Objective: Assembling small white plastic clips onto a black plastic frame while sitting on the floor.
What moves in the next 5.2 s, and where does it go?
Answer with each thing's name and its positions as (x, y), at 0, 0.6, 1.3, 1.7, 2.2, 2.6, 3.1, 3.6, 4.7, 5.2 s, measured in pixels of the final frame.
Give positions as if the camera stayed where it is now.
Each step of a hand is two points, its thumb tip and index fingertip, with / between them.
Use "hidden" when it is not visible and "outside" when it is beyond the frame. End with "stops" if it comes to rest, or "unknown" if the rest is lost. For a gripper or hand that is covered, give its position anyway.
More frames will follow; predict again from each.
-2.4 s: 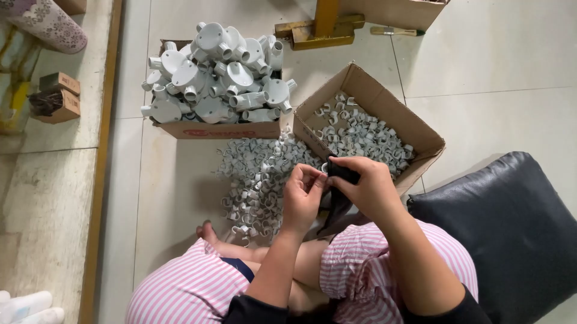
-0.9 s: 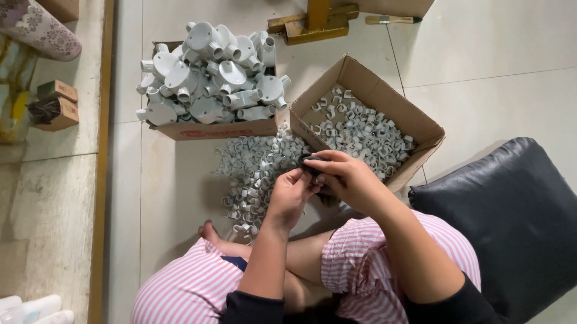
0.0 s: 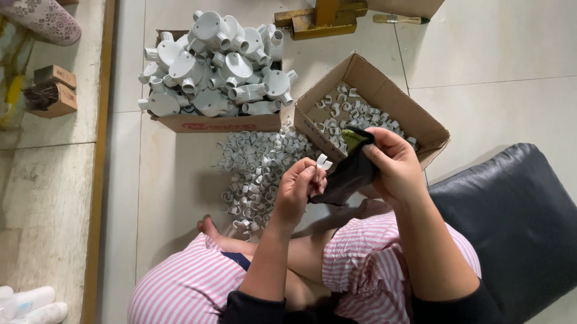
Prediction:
black cloth with yellow-green lining: (350, 169) (381, 159) (396, 153) (390, 158) (382, 160) (359, 166) (333, 181) (339, 183) (336, 189) (384, 166)
small white plastic clip: (323, 162) (414, 128) (422, 114) (405, 123) hidden hidden hidden hidden hidden hidden
small white plastic clip: hidden hidden hidden (315, 159) (319, 158) (320, 159) (326, 164) (332, 165) (333, 170) (354, 123)
left hand: (311, 167)/(314, 181) (330, 173)/(328, 191) (324, 204)/(330, 198) (316, 160)/(312, 151) (308, 152)/(323, 153) (310, 153)/(323, 154) (326, 165)/(332, 162) (336, 168)/(331, 158) (332, 164)/(328, 164) (346, 137)/(333, 120)
right hand: (362, 147)/(362, 133) (424, 124)/(432, 113) (443, 121)/(445, 111) (434, 120)/(437, 114) (419, 122)/(419, 116) (369, 135)/(370, 125) (331, 165)/(331, 155) (340, 160)/(344, 156) (338, 161)/(350, 163) (432, 124)/(421, 133)

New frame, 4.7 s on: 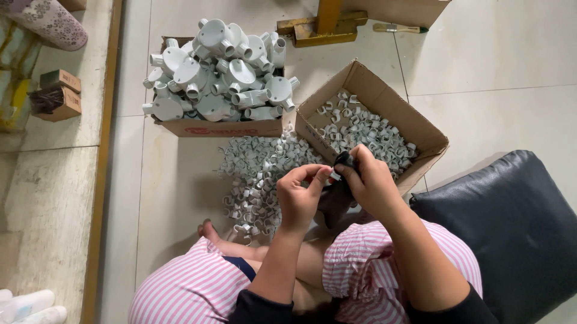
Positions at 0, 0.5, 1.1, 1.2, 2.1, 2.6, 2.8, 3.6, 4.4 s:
black cloth with yellow-green lining: (337, 193) (385, 171) (350, 185) (348, 187) (331, 204) (333, 197) (334, 201) (331, 203) (336, 188)
small white plastic clip: (334, 175) (354, 129) hidden hidden hidden hidden hidden hidden hidden
small white plastic clip: hidden hidden hidden hidden (308, 168) (325, 164) (319, 163) (324, 162) (321, 158)
left hand: (333, 168)/(330, 168) (346, 142)/(335, 125) (293, 173)/(287, 166) (294, 174)/(287, 166) (312, 174)/(310, 172) (323, 173)/(323, 168) (315, 169)/(318, 163) (322, 166)/(325, 165) (313, 156)/(314, 174)
right hand: (339, 165)/(350, 167) (431, 130)/(421, 139) (341, 156)/(340, 156) (341, 157)/(339, 157) (316, 173)/(314, 161) (332, 154)/(328, 150) (330, 160)/(322, 143) (331, 173)/(328, 167) (347, 161)/(340, 149)

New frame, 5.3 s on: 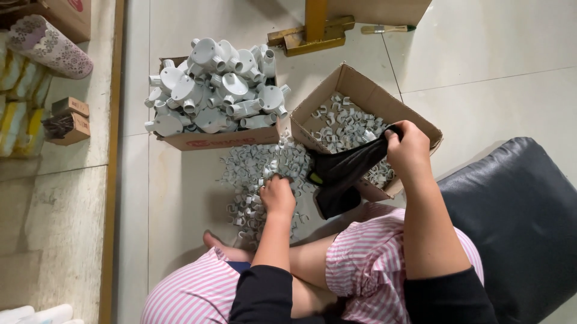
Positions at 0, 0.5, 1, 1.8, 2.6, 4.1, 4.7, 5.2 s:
black cloth with yellow-green lining: (347, 171) (424, 145) (346, 178) (378, 175) (377, 172) (340, 172) (330, 198) (390, 177)
left hand: (288, 189)/(288, 187) (292, 178)/(293, 188) (328, 164)/(332, 158) (371, 213)/(368, 183) (323, 204)/(321, 195) (347, 177)/(351, 177) (318, 168)/(303, 150) (300, 172)/(298, 170)
right hand: (385, 134)/(386, 130) (519, 122)/(533, 110) (353, 152)/(357, 135) (448, 146)/(398, 155) (392, 136)/(401, 121) (347, 152)/(351, 160) (320, 170)/(321, 165) (403, 126)/(404, 129)

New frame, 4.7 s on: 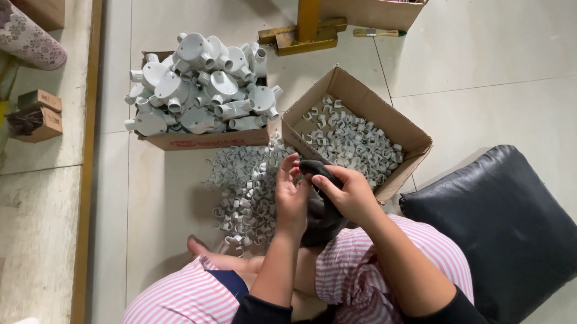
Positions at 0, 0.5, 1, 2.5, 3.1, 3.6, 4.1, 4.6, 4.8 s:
black cloth with yellow-green lining: (323, 205) (383, 184) (382, 180) (333, 175) (358, 188) (372, 183) (374, 181) (408, 193) (417, 193)
small white plastic clip: hidden hidden hidden hidden hidden hidden hidden (291, 171) (304, 170)
left hand: (310, 174)/(296, 155) (290, 176)/(289, 174) (309, 185)/(306, 177) (338, 186)/(339, 189) (314, 169)/(321, 148) (310, 193)/(311, 182) (303, 196)/(298, 187) (298, 170)/(292, 167) (302, 174)/(302, 172)
right hand: (313, 176)/(313, 171) (397, 133)/(398, 136) (401, 130)/(392, 124) (332, 169)/(326, 159) (372, 150)/(374, 143) (401, 146)/(404, 126) (411, 144)/(425, 115) (487, 159)/(492, 123) (510, 161)/(529, 119)

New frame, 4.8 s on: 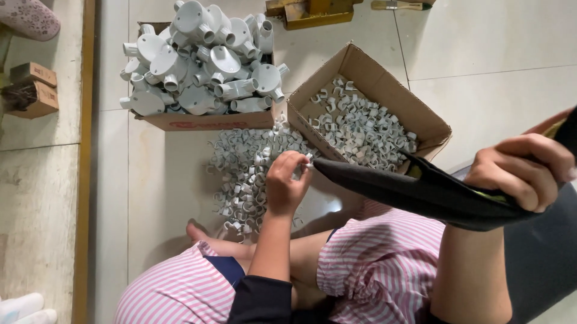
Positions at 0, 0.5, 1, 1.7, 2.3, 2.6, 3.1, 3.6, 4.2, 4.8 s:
black cloth with yellow-green lining: (433, 193) (408, 185) (355, 207) (342, 206) (332, 207) (339, 208) (356, 182) (353, 182) (323, 182) (329, 181)
small white plastic clip: hidden hidden hidden hidden (330, 163) (338, 167) (385, 136) hidden hidden hidden
left hand: (307, 163)/(306, 161) (318, 185)/(324, 172) (326, 173)/(327, 165) (315, 168)/(318, 162) (324, 165)/(325, 164) (337, 174)/(335, 171) (312, 175)/(316, 158) (298, 171)/(297, 161) (318, 161)/(316, 151) (321, 157)/(322, 146)
right hand: (550, 164)/outside (418, 160)/(402, 154) (347, 186)/(343, 177) (325, 169)/(321, 153) (336, 151)/(322, 168) (339, 155)/(334, 176) (419, 136)/(366, 157) (392, 127)/(356, 149) (322, 169)/(312, 146) (327, 171)/(322, 159)

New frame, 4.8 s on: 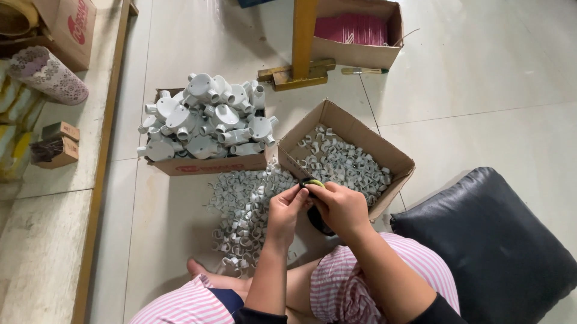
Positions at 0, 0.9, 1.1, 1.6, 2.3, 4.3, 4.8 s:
black cloth with yellow-green lining: (316, 207) (318, 200) (309, 199) (336, 211) (351, 211) outside outside
small white plastic clip: (304, 184) (300, 188) (310, 187) (333, 183) hidden hidden hidden
left hand: (308, 187)/(309, 179) (292, 186)/(305, 172) (293, 186)/(307, 173) (305, 188)/(307, 180) (306, 210)/(308, 205) unknown
right hand: (314, 198)/(308, 188) (320, 182)/(311, 172) (307, 198)/(300, 175) (337, 181)/(347, 180) (362, 180)/(357, 174) outside outside

